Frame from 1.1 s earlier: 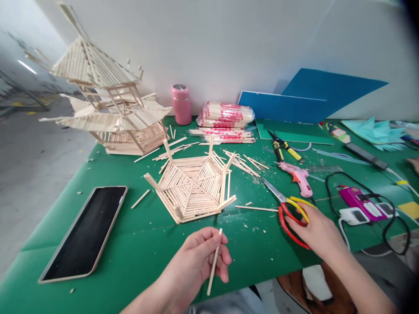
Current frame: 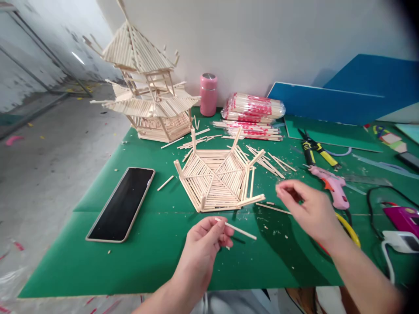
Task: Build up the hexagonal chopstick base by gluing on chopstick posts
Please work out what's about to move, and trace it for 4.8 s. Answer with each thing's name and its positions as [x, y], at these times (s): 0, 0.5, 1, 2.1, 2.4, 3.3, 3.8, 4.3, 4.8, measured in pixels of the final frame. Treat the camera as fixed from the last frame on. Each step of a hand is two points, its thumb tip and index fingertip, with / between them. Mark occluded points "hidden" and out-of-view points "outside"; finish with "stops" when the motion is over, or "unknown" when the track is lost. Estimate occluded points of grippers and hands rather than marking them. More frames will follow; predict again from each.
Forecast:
short wooden chopstick piece: [236, 229] [222, 214] [224, 208] [222, 204] stops
left hand: [226, 220]/[228, 224] [218, 212]/[221, 214] [224, 208]/[226, 211] [222, 205]/[226, 209] stops
right hand: [280, 191]/[278, 193] [244, 221]/[241, 224] [254, 216]/[257, 210] [248, 218]/[249, 201] [247, 218]/[248, 201] [248, 220]/[251, 202] [248, 220]/[250, 202] [248, 219]/[250, 201] [248, 216]/[248, 200]

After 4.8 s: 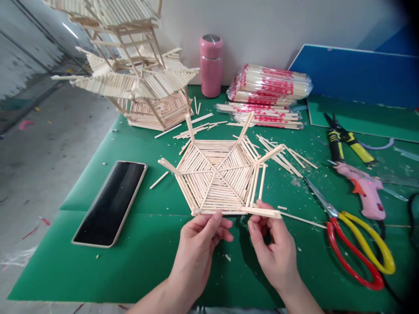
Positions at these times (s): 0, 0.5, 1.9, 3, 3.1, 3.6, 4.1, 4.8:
scissors with red and yellow handles: [336, 215] [336, 215] [336, 215] [342, 261] [342, 267] [289, 282] [279, 278] [278, 299]
short wooden chopstick piece: [221, 212] [222, 212] [226, 222] [258, 260] [256, 264] [247, 268] [242, 262] [243, 279]
left hand: [223, 215]/[227, 223] [227, 213]/[232, 216] [232, 221]/[238, 228] [263, 259]/[269, 263] [266, 266]/[271, 278] [255, 271]/[259, 295] [245, 269]/[242, 297] [242, 290]/outside
right hand: [254, 226]/[256, 206] [254, 228]/[257, 206] [265, 229]/[275, 207] unknown

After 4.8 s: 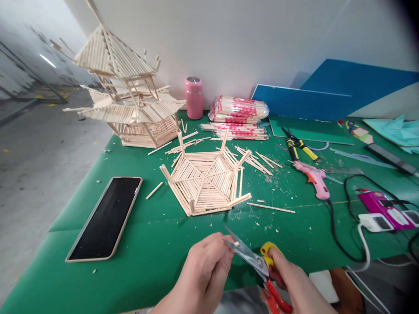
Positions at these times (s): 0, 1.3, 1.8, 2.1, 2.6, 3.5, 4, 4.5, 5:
scissors with red and yellow handles: [263, 269] [262, 262] [260, 260] [262, 267] [296, 248] [266, 182] stops
short wooden chopstick piece: [232, 245] [232, 248] [234, 247] [237, 252] [237, 245] [218, 215] [222, 221] [228, 155] [208, 194]
left hand: [231, 252]/[238, 269] [236, 249]/[242, 267] [235, 253]/[245, 263] [244, 255]/[253, 271] [243, 245]/[244, 268] [212, 210]/[219, 210] [221, 219]/[225, 212] [191, 222]/[193, 213] [195, 212]/[198, 204]
right hand: [270, 293]/[261, 259] [263, 289]/[259, 259] [264, 286]/[260, 251] [266, 290]/[258, 254] [279, 253]/[281, 251] [237, 225]/[227, 220] [238, 232]/[230, 226] [228, 169]/[223, 166] [215, 193]/[219, 198]

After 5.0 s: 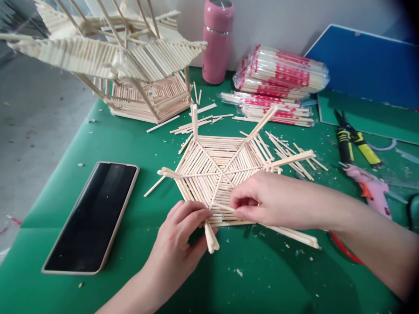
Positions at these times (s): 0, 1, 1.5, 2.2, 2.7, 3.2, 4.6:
short wooden chopstick piece: [232, 210] [230, 217] [233, 222] stops
left hand: [210, 228]/[215, 218] [205, 226]/[212, 217] [207, 227]/[219, 220] [211, 227]/[218, 221] [211, 227]/[218, 226] [211, 229]/[218, 225] [211, 231]/[216, 231]
right hand: [244, 212]/[251, 221] [244, 215]/[243, 226] [249, 218]/[248, 230] [249, 215]/[249, 226] [247, 218]/[245, 229] [245, 223]/[240, 232] [232, 224]/[225, 230]

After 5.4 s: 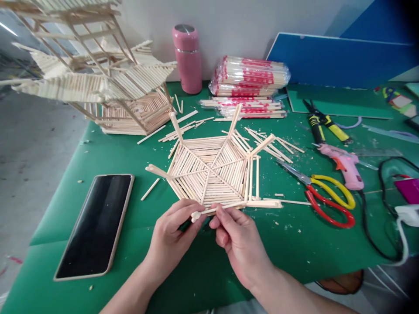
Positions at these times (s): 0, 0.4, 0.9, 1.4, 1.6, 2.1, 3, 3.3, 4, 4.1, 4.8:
short wooden chopstick piece: [223, 208] [221, 208] [221, 208] [220, 211] [220, 211] [221, 213] [209, 217] [216, 210] [217, 208] stops
left hand: [202, 218]/[208, 215] [206, 215]/[211, 213] [205, 216]/[210, 214] [204, 215]/[210, 215] [204, 216]/[210, 215] [206, 217]/[208, 219] [202, 217]/[205, 227] [200, 219]/[208, 212] stops
right hand: [217, 206]/[211, 211] [216, 209]/[213, 217] [215, 211]/[212, 217] [215, 211]/[212, 218] [214, 212]/[212, 217] [215, 213]/[212, 215] [212, 216]/[210, 218] [214, 209]/[210, 218] [216, 207]/[211, 218] [216, 207]/[212, 223] [216, 204]/[216, 228]

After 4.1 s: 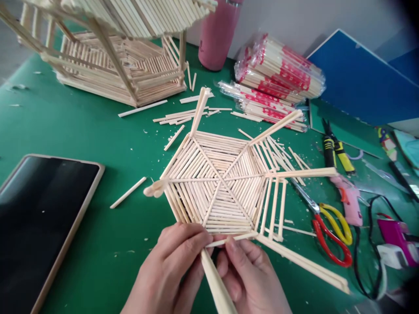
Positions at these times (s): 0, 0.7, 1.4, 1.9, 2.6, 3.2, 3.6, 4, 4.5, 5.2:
short wooden chopstick piece: [230, 240] [231, 239] [236, 241] [243, 240] [236, 238] [236, 238] [236, 238] [236, 238] [233, 242] outside
left hand: [201, 258]/[217, 244] [200, 256]/[215, 241] [205, 253]/[218, 244] [217, 248]/[223, 248] [209, 246]/[222, 244] [207, 247]/[219, 241] [204, 249]/[219, 243] [206, 248]/[218, 243] [212, 246]/[220, 246] outside
right hand: [228, 238]/[219, 259] [232, 237]/[227, 273] [236, 242]/[226, 254] [236, 255]/[222, 274] [263, 243]/[266, 225] [265, 241]/[266, 227] [264, 242]/[266, 225] [272, 269]/[277, 268] [253, 279]/[248, 235] outside

